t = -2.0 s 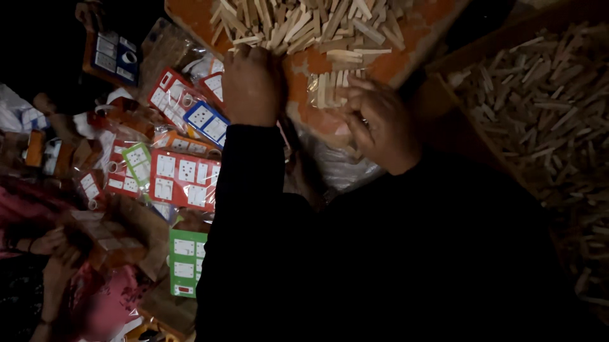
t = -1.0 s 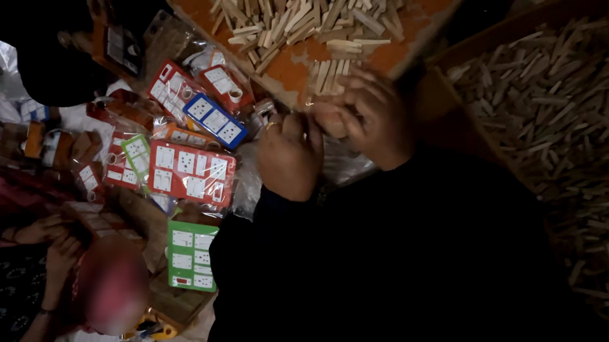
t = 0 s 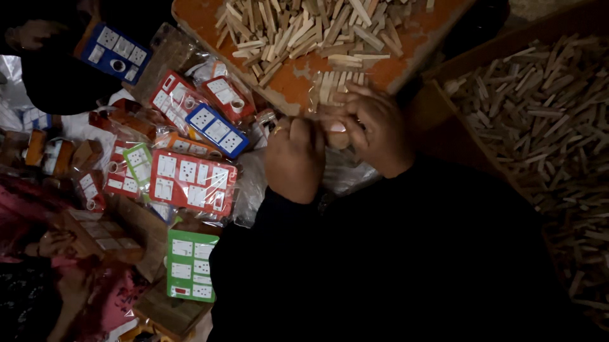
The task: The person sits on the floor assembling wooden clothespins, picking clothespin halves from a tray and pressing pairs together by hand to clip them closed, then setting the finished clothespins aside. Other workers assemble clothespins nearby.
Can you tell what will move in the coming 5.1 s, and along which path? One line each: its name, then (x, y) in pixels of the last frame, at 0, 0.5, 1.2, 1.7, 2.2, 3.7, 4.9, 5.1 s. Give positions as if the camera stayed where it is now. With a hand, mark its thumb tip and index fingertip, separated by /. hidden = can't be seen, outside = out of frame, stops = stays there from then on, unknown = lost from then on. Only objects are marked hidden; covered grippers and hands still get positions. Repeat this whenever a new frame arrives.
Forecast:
small wooden stick: hidden hidden hidden (271, 73) (275, 94) (315, 112) (311, 95) (314, 93)
left hand: (317, 122)/(308, 128) (321, 122)/(316, 115) (319, 108)/(319, 93) (266, 87)/(263, 81) (272, 105)/(266, 100) (316, 123)/(305, 111) (317, 118)/(310, 109) (291, 122)/(284, 112)

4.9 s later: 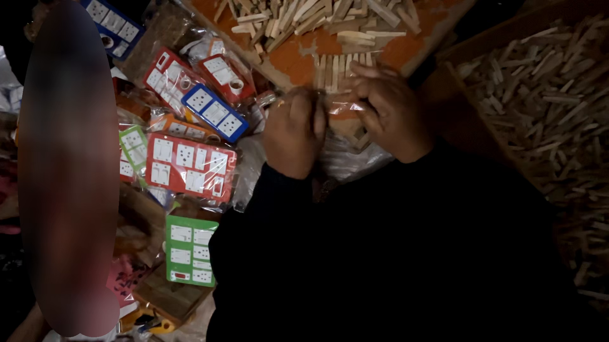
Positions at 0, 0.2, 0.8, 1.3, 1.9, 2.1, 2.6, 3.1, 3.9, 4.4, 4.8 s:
small wooden stick: hidden hidden hidden (255, 28) (321, 133) (324, 118) (345, 117) (320, 115) (316, 103) (309, 106) (310, 98)
left hand: (322, 101)/(316, 91) (294, 105)/(287, 93) (244, 26)/(241, 15) (248, 31)/(238, 27) (315, 145)/(312, 134) (320, 134)/(315, 123) (339, 132)/(333, 124) (319, 131)/(312, 127) (323, 117)/(313, 116) (316, 118)/(308, 120) (319, 110)/(311, 111)
right hand: (353, 99)/(360, 101) (351, 101)/(356, 99) (354, 105)/(360, 91) (348, 109)/(361, 94) (355, 113)/(369, 90) (360, 121)/(371, 87) (385, 75)/(374, 57) (336, 122)/(342, 84) (351, 95)/(346, 95) stops

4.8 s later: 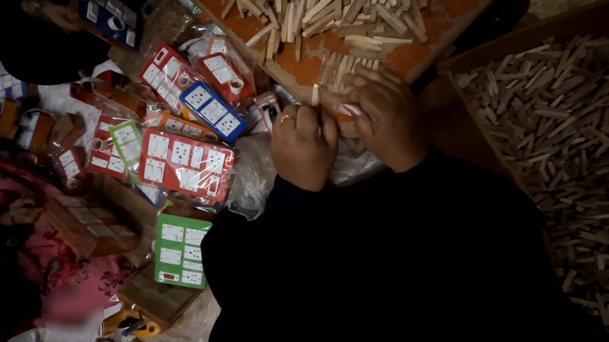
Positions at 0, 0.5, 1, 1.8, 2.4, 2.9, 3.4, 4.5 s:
clear plastic pouch of wooden sticks: (347, 81) (355, 80) (358, 73) (353, 78) (355, 78) (358, 80) (354, 78) (351, 77)
small wooden stick: (315, 100) (326, 103) (325, 103) (329, 97) (329, 101) (324, 97) stops
left hand: (323, 112)/(315, 112) (331, 122)/(323, 119) (333, 124)/(325, 121) (338, 120)/(331, 118) (336, 122)/(329, 115) (334, 115)/(328, 114) (330, 112)/(321, 114) (330, 112)/(324, 113)
right hand: (351, 100)/(351, 101) (342, 104)/(350, 82) (341, 88)/(340, 68) (337, 85)/(343, 77) (340, 90)/(345, 80) (335, 99)/(337, 89) (339, 93)/(346, 86) (338, 86)/(340, 76)

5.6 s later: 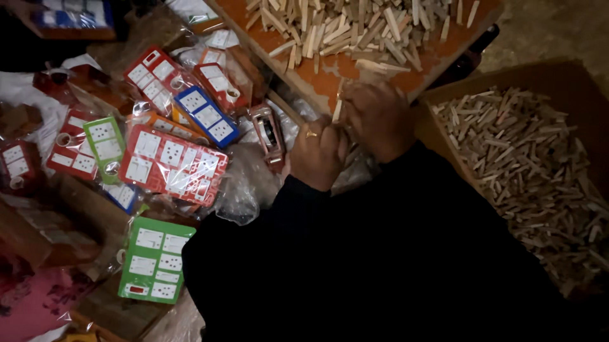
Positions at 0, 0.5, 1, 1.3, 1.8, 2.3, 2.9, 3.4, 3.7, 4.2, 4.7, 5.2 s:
clear plastic pouch of wooden sticks: (354, 100) (355, 99) (357, 98) (361, 96) (360, 97) (358, 103) (359, 105) (353, 107) (351, 110) (346, 108) (345, 117) (343, 115)
small wooden stick: (337, 111) (337, 112) (338, 113) (339, 108) (338, 106) (340, 108) (338, 99) (335, 99) (333, 101) (328, 96) (332, 108) (329, 106)
left hand: (342, 129)/(338, 126) (343, 126)/(339, 127) (342, 127)/(338, 124) (342, 122)/(336, 121) (343, 122)/(337, 122) (336, 128)/(335, 111) (337, 120)/(336, 112) (334, 118)/(332, 110) (329, 120)/(327, 111) (328, 117)/(326, 103) (334, 129)/(329, 119) (335, 129)/(331, 115)
right hand: (347, 105)/(346, 95) (348, 105)/(350, 98) (352, 110)/(349, 98) (347, 109)/(351, 100) (350, 114)/(347, 103) (345, 123)/(346, 108) (346, 118)/(345, 114) (348, 122)/(353, 105) (354, 122)/(354, 110) (353, 124)/(348, 115) (340, 127)/(341, 112) (342, 127)/(339, 111)

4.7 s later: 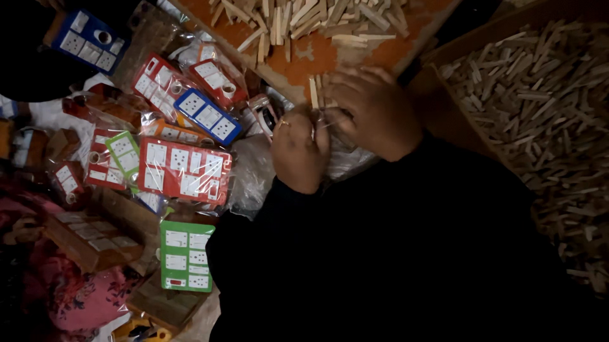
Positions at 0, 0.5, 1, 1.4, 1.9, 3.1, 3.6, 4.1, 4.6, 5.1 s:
clear plastic pouch of wooden sticks: (331, 99) (329, 97) (334, 93) (333, 89) (336, 89) stops
left hand: (320, 115)/(311, 106) (322, 114)/(314, 100) (318, 112)/(315, 99) (321, 106)/(317, 98) (324, 109)/(322, 98) (333, 104)/(325, 86) (313, 120)/(319, 99) (316, 103)/(317, 81) (317, 76)/(314, 76) (332, 93)/(314, 94)
right hand: (329, 111)/(328, 93) (330, 111)/(325, 93) (332, 111)/(327, 87) (333, 104)/(327, 84) (346, 97)/(347, 82) (353, 117)/(355, 82) (367, 111)/(364, 99) (371, 82)/(366, 79) (363, 78)/(365, 55) (360, 86)/(357, 74)

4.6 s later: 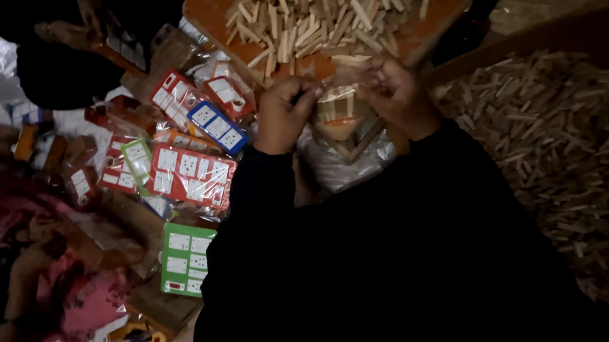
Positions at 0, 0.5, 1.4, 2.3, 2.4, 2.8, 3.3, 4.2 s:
left hand: (317, 91)/(315, 91) (331, 108)/(315, 108) (323, 98)/(317, 99) (317, 115)/(309, 103) (317, 116)/(309, 107) (309, 119)/(294, 103) (308, 118)/(302, 111) (311, 118)/(311, 108)
right hand: (359, 94)/(361, 74) (357, 101)/(354, 91) (353, 94)/(357, 98) (357, 106)/(351, 93) (357, 106)/(352, 91) (359, 107)/(368, 77) (360, 111)/(371, 103) (356, 111)/(354, 97)

